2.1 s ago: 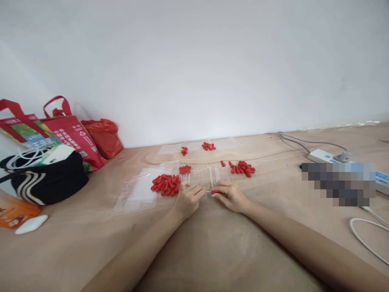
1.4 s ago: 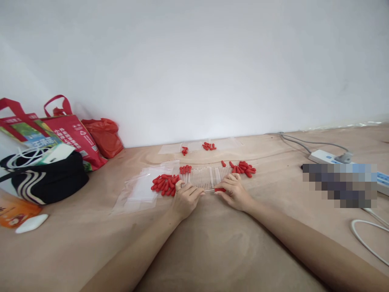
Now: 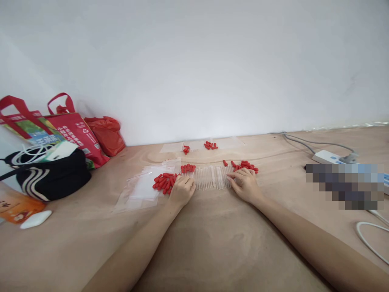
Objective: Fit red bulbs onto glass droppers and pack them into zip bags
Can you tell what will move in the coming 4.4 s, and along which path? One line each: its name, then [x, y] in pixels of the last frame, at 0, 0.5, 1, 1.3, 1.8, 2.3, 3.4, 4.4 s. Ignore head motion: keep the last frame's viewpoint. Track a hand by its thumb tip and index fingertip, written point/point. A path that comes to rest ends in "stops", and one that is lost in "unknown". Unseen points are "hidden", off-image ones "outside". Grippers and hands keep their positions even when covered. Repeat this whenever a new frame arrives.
red rubber bulb: hidden hidden hidden hidden [236, 166] [223, 180] [219, 192] [218, 190]
glass dropper tube: hidden hidden hidden hidden [205, 179] [204, 186] [208, 190] [208, 190]
left hand: [193, 182]/[194, 187] [207, 176]/[203, 177] [212, 171]/[209, 174] [212, 171]/[209, 174] [201, 180]/[204, 181] [196, 187]/[203, 187] [201, 192]/[212, 192] [203, 192]/[210, 190]
right hand: [230, 179]/[227, 178] [234, 175]/[232, 175] [238, 172]/[240, 170] [238, 173]/[234, 170] [238, 168]/[234, 167] [223, 183]/[222, 178] [216, 196]/[215, 196] [215, 192]/[215, 193]

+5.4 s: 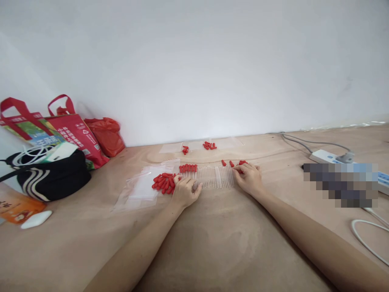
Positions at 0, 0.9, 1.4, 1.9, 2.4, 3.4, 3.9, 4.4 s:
red rubber bulb: hidden [248, 163] [248, 164] [219, 177] [214, 186] [216, 192] [221, 194] [223, 189]
glass dropper tube: hidden hidden [217, 169] [203, 185] [203, 187] [207, 191] stops
left hand: [200, 183]/[197, 185] [219, 173]/[214, 173] [216, 172]/[214, 175] [197, 189]/[202, 187] [198, 188]/[203, 188] [199, 192]/[209, 192] [203, 193]/[211, 193] [204, 192]/[205, 193]
right hand: [235, 170]/[234, 170] [245, 163]/[246, 163] [245, 162]/[246, 164] [225, 179]/[220, 175] [219, 187]/[213, 184] [214, 195]/[211, 195] [213, 196]/[212, 196] [217, 194]/[218, 192]

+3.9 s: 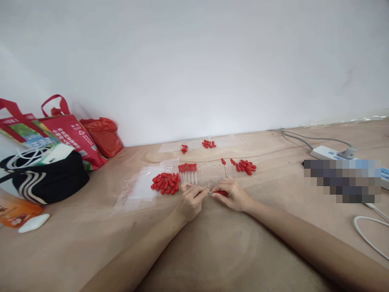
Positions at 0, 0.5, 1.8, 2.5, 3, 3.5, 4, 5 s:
red rubber bulb: [221, 193] [221, 187] [206, 171] [198, 166] stops
glass dropper tube: [208, 192] [209, 191] [198, 179] [199, 176] hidden hidden hidden [200, 177]
red rubber bulb: hidden hidden hidden hidden [245, 161] [245, 162] [244, 160] [218, 184]
glass dropper tube: hidden hidden hidden hidden hidden hidden [207, 171] [213, 207]
left hand: [202, 192]/[210, 192] [204, 192]/[205, 193] [196, 182]/[198, 183] [207, 181]/[203, 179] [208, 177]/[203, 173] [209, 175]/[205, 176] [208, 173]/[204, 177] [213, 206]/[211, 195]
right hand: [213, 196]/[212, 195] [217, 194]/[218, 191] [224, 179]/[224, 171] [235, 171]/[233, 172] [244, 162]/[243, 163] [244, 162]/[246, 162] [243, 161]/[243, 161] [222, 185]/[221, 186]

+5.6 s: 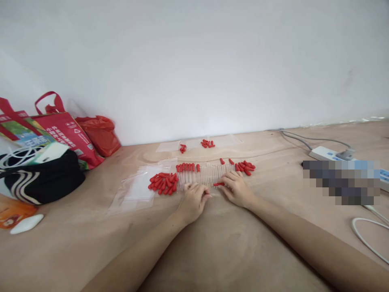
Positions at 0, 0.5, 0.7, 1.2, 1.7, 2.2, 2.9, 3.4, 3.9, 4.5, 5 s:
red rubber bulb: [218, 184] [216, 186] [218, 188] [218, 191] [219, 195] [217, 192] [200, 167] stops
glass dropper tube: [210, 195] [206, 187] [206, 188] [208, 191] [209, 194] [208, 192] [199, 177] [201, 178] hidden hidden hidden
red rubber bulb: hidden hidden hidden hidden hidden hidden hidden hidden [244, 165] [224, 169] [216, 184]
glass dropper tube: hidden hidden hidden hidden hidden hidden hidden hidden hidden [204, 171] [205, 185]
left hand: [210, 195]/[208, 196] [203, 187]/[206, 188] [205, 189]/[207, 189] [205, 190]/[209, 192] [207, 194]/[209, 196] [208, 194]/[211, 194] [197, 180]/[201, 183] [203, 183]/[202, 179] [208, 173]/[205, 173] [206, 170]/[205, 173] [202, 188]/[205, 189]
right hand: [220, 187]/[217, 186] [220, 188]/[211, 184] [216, 192]/[211, 187] [217, 194]/[215, 194] [216, 197]/[215, 197] [214, 196]/[214, 195] [244, 163]/[243, 164] [241, 165]/[242, 164] [243, 165]/[242, 166] [231, 173]/[227, 172] [214, 189]/[213, 181]

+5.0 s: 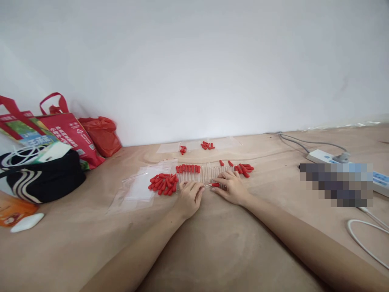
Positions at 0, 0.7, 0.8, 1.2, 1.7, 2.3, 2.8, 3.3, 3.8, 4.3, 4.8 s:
red rubber bulb: [215, 185] [216, 183] [216, 185] [217, 188] [216, 190] [215, 194] [209, 166] [207, 167] [206, 167] stops
glass dropper tube: [205, 186] [206, 186] [206, 187] [207, 189] [207, 191] [207, 192] [201, 173] [205, 176] hidden hidden hidden
left hand: [202, 189]/[205, 190] [202, 188]/[206, 189] [202, 189]/[207, 189] [201, 190]/[208, 190] [201, 193]/[209, 194] [204, 194]/[209, 196] [196, 181]/[200, 177] [207, 185]/[203, 187] [217, 169]/[215, 169] [217, 170]/[213, 171] [206, 175]/[205, 178]
right hand: [213, 190]/[212, 182] [216, 186]/[214, 187] [215, 188]/[214, 188] [216, 190]/[214, 191] [216, 194]/[214, 194] [213, 196]/[213, 196] [233, 171]/[232, 169] [241, 167]/[241, 167] [241, 168]/[242, 169] stops

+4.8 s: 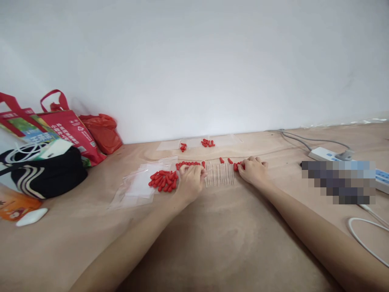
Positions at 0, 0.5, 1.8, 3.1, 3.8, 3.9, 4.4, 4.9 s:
red rubber bulb: [239, 165] [219, 171] [214, 185] [214, 185] [213, 186] [213, 186] [216, 181] [200, 167]
glass dropper tube: [204, 174] [200, 183] [204, 186] [205, 186] [204, 186] [204, 186] [205, 181] [199, 176]
left hand: [205, 173]/[204, 175] [198, 184]/[201, 184] [197, 186]/[204, 185] [198, 186]/[206, 186] [200, 186]/[206, 187] [201, 186]/[206, 187] [197, 184]/[204, 181] [200, 175]/[200, 180]
right hand: [240, 164]/[241, 168] [224, 172]/[223, 172] [213, 188]/[210, 188] [212, 188]/[211, 190] [209, 188]/[211, 189] [209, 188]/[210, 188] [212, 183]/[213, 182] [238, 164]/[238, 164]

